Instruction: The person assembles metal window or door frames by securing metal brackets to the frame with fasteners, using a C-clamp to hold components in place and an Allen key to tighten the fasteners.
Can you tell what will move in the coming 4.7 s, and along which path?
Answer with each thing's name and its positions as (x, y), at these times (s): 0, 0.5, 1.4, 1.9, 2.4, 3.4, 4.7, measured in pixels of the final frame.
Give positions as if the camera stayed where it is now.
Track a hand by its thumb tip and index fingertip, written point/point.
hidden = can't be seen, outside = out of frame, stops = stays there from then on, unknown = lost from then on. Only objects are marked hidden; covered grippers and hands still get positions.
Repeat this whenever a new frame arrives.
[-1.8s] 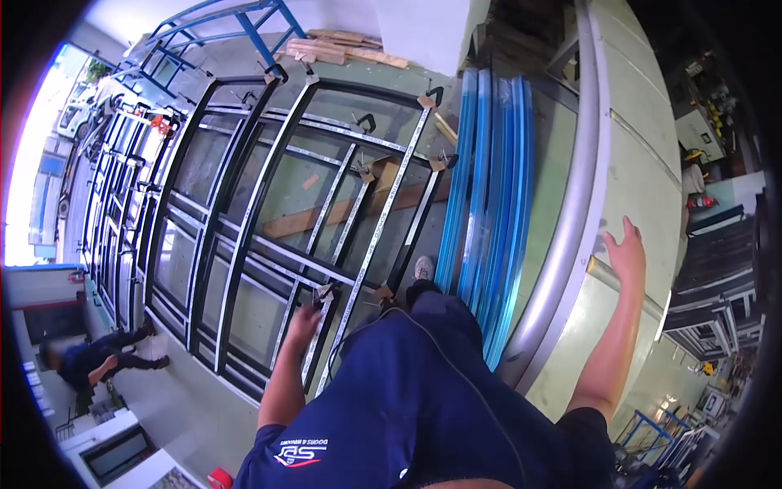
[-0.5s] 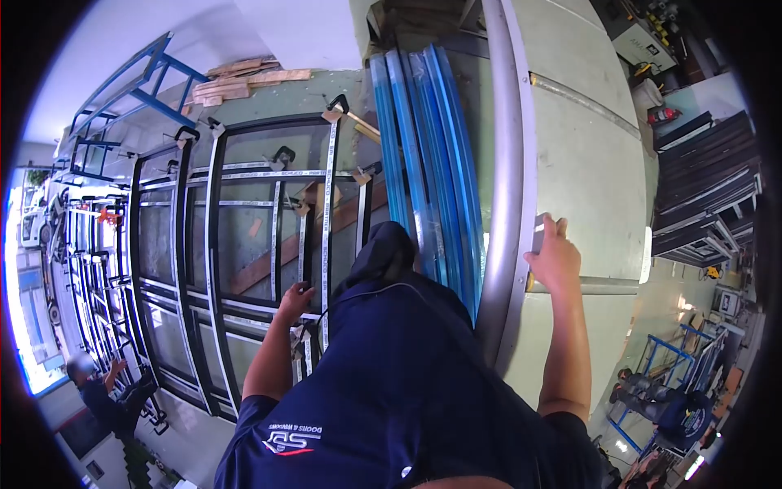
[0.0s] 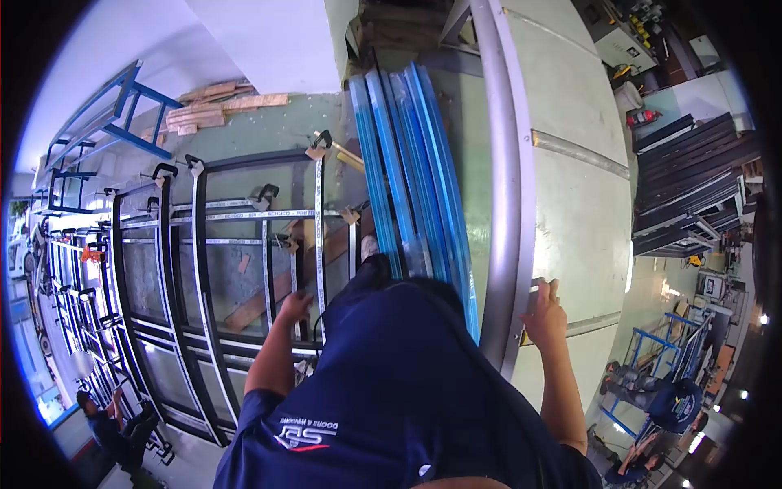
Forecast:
left hand: (312, 302)/(308, 301) (292, 222)/(291, 221) (314, 79)/(299, 85) (322, 144)/(307, 152) (291, 148)/(283, 153) (242, 138)/(257, 145) (195, 171)/(212, 183)
right hand: (526, 318)/(544, 281) (541, 245)/(552, 231) (535, 15)/(535, 10) outside outside (162, 110)/(168, 114) (178, 158)/(179, 157)

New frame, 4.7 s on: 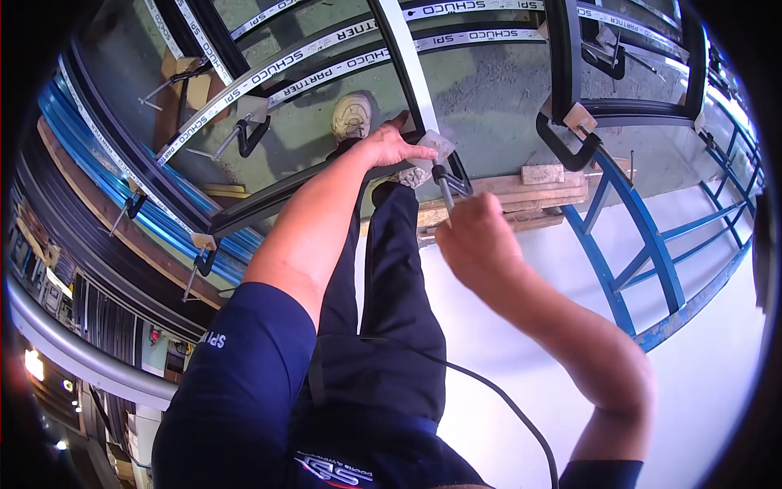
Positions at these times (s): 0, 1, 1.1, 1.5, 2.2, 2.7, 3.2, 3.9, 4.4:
black C-clamp: (453, 178) (464, 178) (464, 179) (459, 185) (469, 189) (474, 190) (477, 187) (505, 189) (538, 152)
left hand: (436, 159)/(407, 112) (438, 158)/(420, 118) (438, 158)/(423, 119) (406, 128)/(409, 125) (409, 117)/(400, 109) (428, 157)/(410, 113) (437, 159)/(417, 121) (425, 155)/(420, 133) (426, 157)/(420, 134)
right hand: (457, 239)/(463, 232) (437, 231)/(435, 227) (435, 229)/(435, 227) (434, 228)/(436, 219) (441, 235)/(440, 225) (446, 244)/(447, 224) (454, 217)/(445, 198) (486, 222)/(480, 219) (529, 177)/(527, 176)

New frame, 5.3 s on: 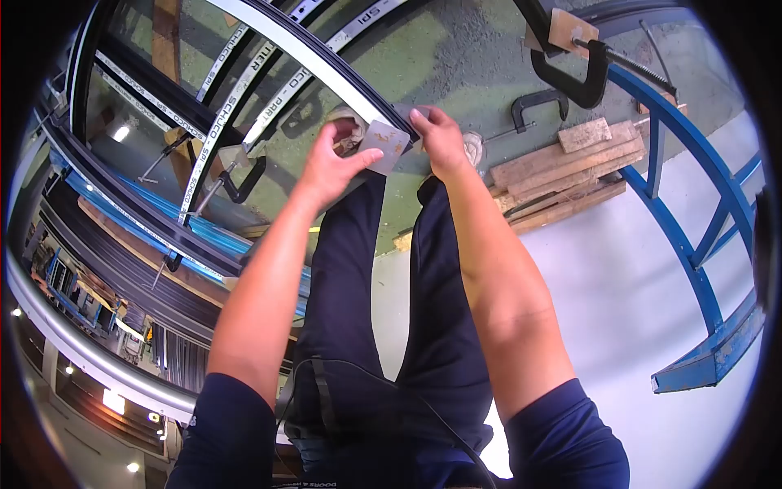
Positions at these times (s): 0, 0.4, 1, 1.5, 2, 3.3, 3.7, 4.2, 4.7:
grey square pad: (384, 147) (419, 194) outside hidden hidden (484, 302) (488, 128) (463, 81) hidden
grey square pad: (412, 119) (460, 161) (358, 468) hidden hidden (515, 287) (493, 120) hidden hidden
left hand: (377, 154)/(352, 124) (410, 211)/(388, 202) outside (264, 372)/(265, 358) (220, 381)/(222, 371) (311, 350)/(295, 333) (344, 344)/(325, 347) (358, 336)/(336, 325) (304, 317)/(310, 314)
right hand: (409, 112)/(407, 110) (486, 174)/(485, 166) outside (472, 393)/(490, 340) (416, 403)/(439, 341) (468, 318)/(508, 292) (486, 133)/(507, 115) (524, 131)/(531, 97) (289, 246)/(293, 225)

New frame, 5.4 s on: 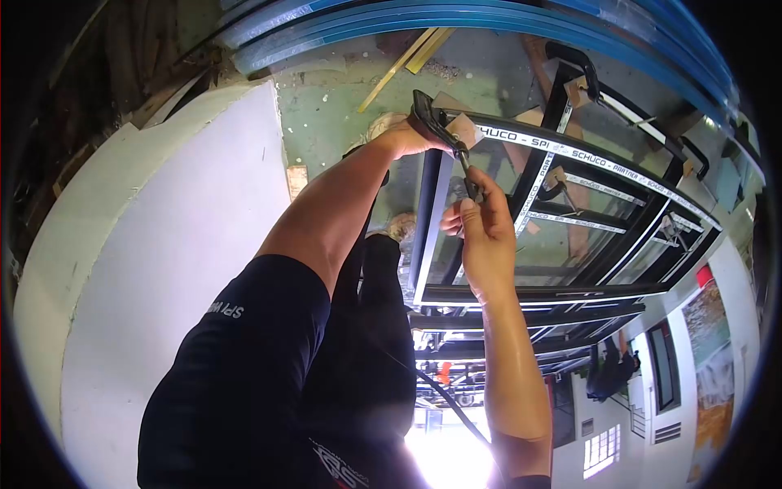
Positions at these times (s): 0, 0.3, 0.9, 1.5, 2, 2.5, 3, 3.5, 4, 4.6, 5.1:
black C-clamp: (434, 126) (433, 125) (440, 122) (438, 112) (447, 103) (459, 102) (451, 75) (503, 77) (614, 217) (593, 325) (447, 359)
brown-stained square pad: (461, 131) (461, 131) (461, 131) (461, 131) (459, 131) (449, 128) (423, 109) (389, 102) (441, 71) (416, 83) (344, 138)
grey square pad: (450, 104) (450, 104) (450, 104) (450, 104) (450, 104) (450, 104) (450, 104) (450, 104) (452, 60) (436, 88) (386, 198)
left hand: (457, 153)/(449, 136) (462, 149)/(448, 105) (455, 151)/(413, 86) (450, 141)/(412, 95) (445, 140)/(434, 127) (440, 129)/(435, 122) (420, 105)/(418, 105) (394, 99)/(388, 95) (443, 74)/(447, 64) (420, 86)/(425, 74) (344, 138)/(366, 96)
right hand: (462, 205)/(475, 172) (461, 197)/(460, 186) (466, 201)/(471, 199) (460, 177)/(460, 169) (445, 190)/(452, 184) (469, 184)/(464, 176) (462, 138)/(460, 134) (532, 118)/(533, 106) (667, 375)/(679, 373) (590, 424)/(593, 426) (452, 420)/(452, 417)

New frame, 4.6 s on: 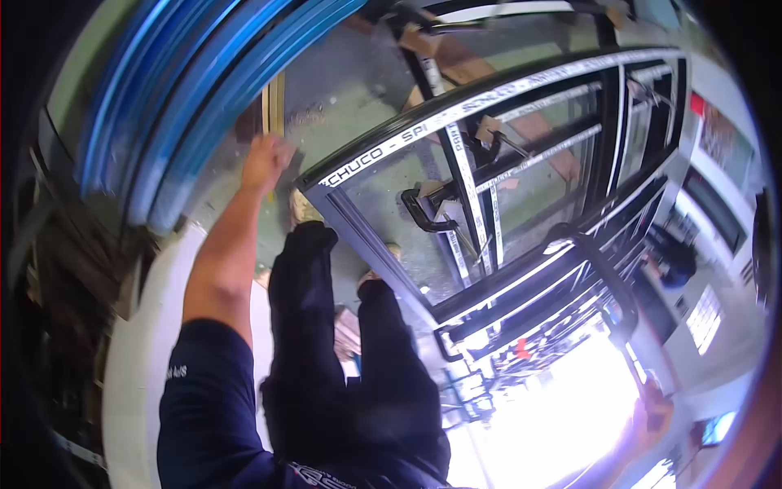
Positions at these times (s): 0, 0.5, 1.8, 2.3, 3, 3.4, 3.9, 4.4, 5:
black C-clamp: (607, 281) (467, 378) (395, 321) (384, 310) stops
brown-stained square pad: (281, 155) (224, 296) (439, 362) (429, 357) (394, 405) hidden hidden hidden hidden
grey square pad: (285, 159) (260, 338) (449, 380) (444, 374) hidden hidden hidden hidden hidden
left hand: (286, 155)/(282, 140) (223, 290)/(208, 248) (441, 368)/(452, 350) (427, 357)/(435, 342) (395, 392)/(391, 373) (414, 355)/(418, 333) (361, 185)/(346, 138) (341, 168)/(341, 140) (360, 304)/(354, 256)
right hand: (642, 402)/(648, 403) (498, 442)/(498, 438) (406, 356)/(406, 350) (370, 334)/(372, 326) (394, 378)/(388, 367) (398, 377)/(397, 364) (453, 376)/(456, 365) (428, 383)/(429, 372) (402, 400)/(399, 390)

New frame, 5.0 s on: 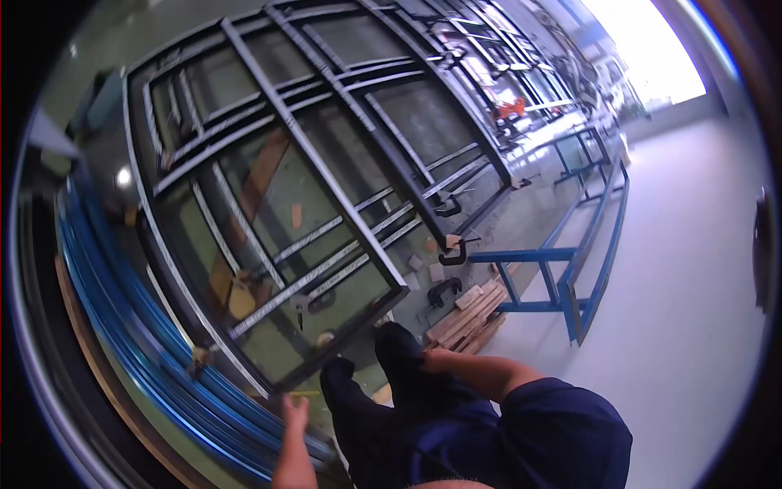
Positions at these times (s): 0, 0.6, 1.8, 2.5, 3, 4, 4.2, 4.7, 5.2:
black C-clamp: (301, 314) (301, 314) (301, 314) (301, 314) (296, 319) (307, 319) (307, 320) (303, 330) (317, 334)
grey square pad: hidden hidden hidden hidden hidden (287, 308) (286, 310) (292, 317) (285, 325)
left hand: (305, 400)/(287, 394) (356, 400)/(338, 395) outside (282, 363)/(276, 361) (287, 306)/(277, 313) (292, 302)/(287, 306) (285, 305)/(287, 307) (287, 322)/(284, 320) (276, 328)/(275, 326)
right hand: (419, 369)/(421, 361) (473, 354)/(465, 348) (502, 403)/(492, 397) (317, 329)/(320, 328) (284, 305)/(280, 312) (306, 309)/(300, 313) (304, 312)/(302, 316) (308, 319)/(308, 324) (325, 333)/(321, 338)

